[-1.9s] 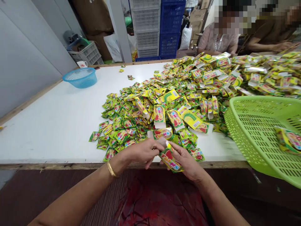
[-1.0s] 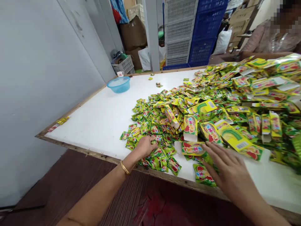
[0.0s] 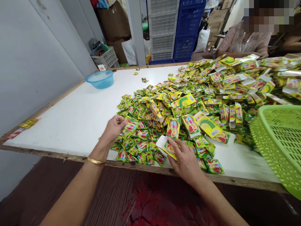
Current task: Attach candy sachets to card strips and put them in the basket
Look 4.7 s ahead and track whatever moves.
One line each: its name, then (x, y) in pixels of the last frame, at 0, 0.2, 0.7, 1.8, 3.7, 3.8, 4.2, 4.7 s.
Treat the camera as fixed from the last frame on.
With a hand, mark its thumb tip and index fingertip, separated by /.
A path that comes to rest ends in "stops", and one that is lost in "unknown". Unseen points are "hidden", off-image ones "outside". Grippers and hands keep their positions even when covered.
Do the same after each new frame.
yellow-green watermelon candy card pack: (167, 148) (167, 149) (167, 150) (169, 156) hidden outside stops
small green candy sachet: (125, 124) (140, 131) (156, 143) (165, 145) hidden hidden hidden hidden
small yellow candy sachet: hidden hidden hidden hidden (158, 125) (157, 126) (167, 148) (162, 151)
left hand: (127, 122)/(124, 122) (147, 135)/(147, 130) (158, 148)/(158, 140) (168, 146)/(172, 149) (158, 127)/(156, 125) (158, 129)/(157, 129) (170, 148)/(164, 147) (162, 148)/(158, 151)

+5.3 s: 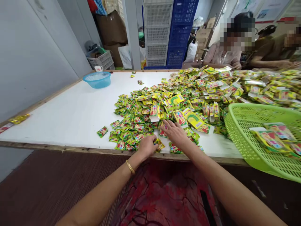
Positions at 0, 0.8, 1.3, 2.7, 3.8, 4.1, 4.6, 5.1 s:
yellow-green watermelon candy card pack: (164, 129) (158, 149) (156, 149) (162, 142) (168, 132) (169, 131) (172, 130) (242, 119)
small yellow candy sachet: (159, 144) (148, 134) (149, 134) (158, 136) (164, 132) hidden hidden hidden
left hand: (155, 145)/(155, 144) (149, 135)/(148, 128) (153, 136)/(152, 133) (160, 139)/(164, 135) (164, 134)/(166, 134) (164, 136)/(170, 137) (171, 136)/(175, 137) (158, 114)/(151, 106)
right hand: (168, 132)/(160, 127) (158, 152)/(157, 136) (156, 151)/(156, 135) (158, 146)/(163, 131) (162, 140)/(167, 129) (163, 139)/(168, 128) (169, 137)/(172, 127) (217, 125)/(232, 109)

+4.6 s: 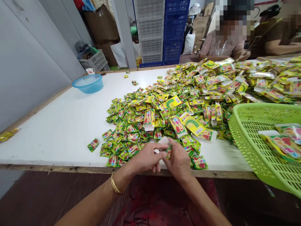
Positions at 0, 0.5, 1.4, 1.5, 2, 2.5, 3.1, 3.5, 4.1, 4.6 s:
yellow-green watermelon candy card pack: (166, 148) (257, 143) stops
yellow-green watermelon candy card pack: (149, 119) (150, 117) (165, 151) (166, 151) (165, 148) (154, 151) (153, 151) (158, 151) (157, 150) (156, 153)
small yellow candy sachet: hidden hidden (144, 115) (141, 114) (133, 146) (138, 148) (137, 137) (146, 143) (149, 144) (151, 148)
left hand: (167, 153)/(171, 151) (153, 121)/(145, 112) (146, 117)/(145, 124) (142, 115)/(140, 122) (135, 145)/(130, 149) (137, 148)/(133, 149) (140, 139)/(135, 140) (147, 145)/(141, 145) (147, 146)/(149, 139) (152, 149)/(153, 152)
right hand: (165, 151)/(169, 138) (222, 139)/(240, 120) (167, 156)/(164, 143) (167, 156)/(164, 143) (164, 154)/(164, 140) (153, 156)/(151, 144) (154, 156)/(151, 144) (154, 153)/(155, 140) (154, 154)/(154, 139) (153, 156)/(154, 140)

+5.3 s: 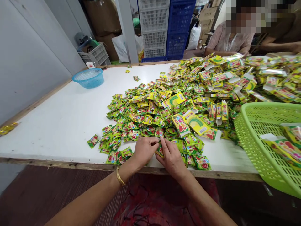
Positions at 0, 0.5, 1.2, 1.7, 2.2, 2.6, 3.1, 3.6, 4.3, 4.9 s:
yellow-green watermelon candy card pack: (160, 151) (160, 152) (162, 147) (206, 148) (279, 150) stops
yellow-green watermelon candy card pack: (181, 125) (181, 125) (181, 125) (181, 125) (176, 123) (160, 151) (155, 156) (159, 154) stops
small yellow candy sachet: hidden hidden hidden hidden (152, 119) (148, 146) (140, 148) (146, 153) (148, 153) (152, 149)
left hand: (157, 144)/(157, 150) (154, 151)/(161, 156) (157, 143)/(160, 145) (146, 117)/(148, 121) (154, 121)/(151, 124) (148, 141)/(143, 142) (141, 143)/(136, 142) (147, 151)/(148, 148) (150, 148)/(153, 146) (155, 149)/(154, 143)
right hand: (156, 151)/(161, 136) (156, 153)/(160, 137) (161, 150)/(167, 135) unknown

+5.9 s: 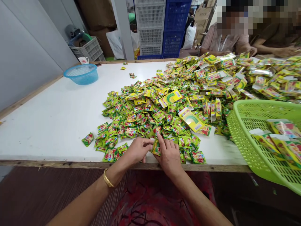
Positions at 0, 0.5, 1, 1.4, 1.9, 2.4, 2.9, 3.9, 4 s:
yellow-green watermelon candy card pack: (157, 148) (165, 149) (276, 126) (274, 145) hidden hidden hidden hidden hidden
yellow-green watermelon candy card pack: (191, 119) (191, 119) (191, 119) (189, 119) (178, 124) (161, 151) (160, 157) (158, 158) (157, 155)
small green candy sachet: hidden hidden hidden hidden (133, 131) (143, 130) (146, 142) (142, 150) (143, 150)
left hand: (154, 147)/(155, 153) (150, 138)/(156, 138) (151, 137)/(150, 136) (134, 118)/(134, 117) (136, 130)/(130, 131) (146, 131)/(144, 123) (149, 143)/(150, 141) (149, 144)/(148, 146) (148, 144)/(148, 146)
right hand: (155, 151)/(157, 134) (163, 148)/(163, 132) (228, 133)/(253, 111) (191, 126)/(194, 118) (173, 129)/(175, 117) (162, 142)/(153, 145) (159, 148)/(155, 147) (167, 134)/(162, 138) (157, 147)/(157, 138)

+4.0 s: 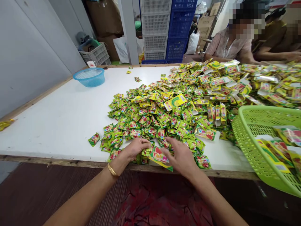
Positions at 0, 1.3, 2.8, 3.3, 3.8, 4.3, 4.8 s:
small green candy sachet: (148, 151) (155, 145) hidden hidden hidden hidden hidden
left hand: (153, 146)/(152, 148) (155, 148)/(149, 150) (129, 123)/(129, 118) (145, 106)/(145, 105) (147, 115)/(147, 111) (147, 115)/(148, 108) (145, 120)/(143, 116)
right hand: (161, 149)/(162, 140) (157, 155)/(158, 139) unknown

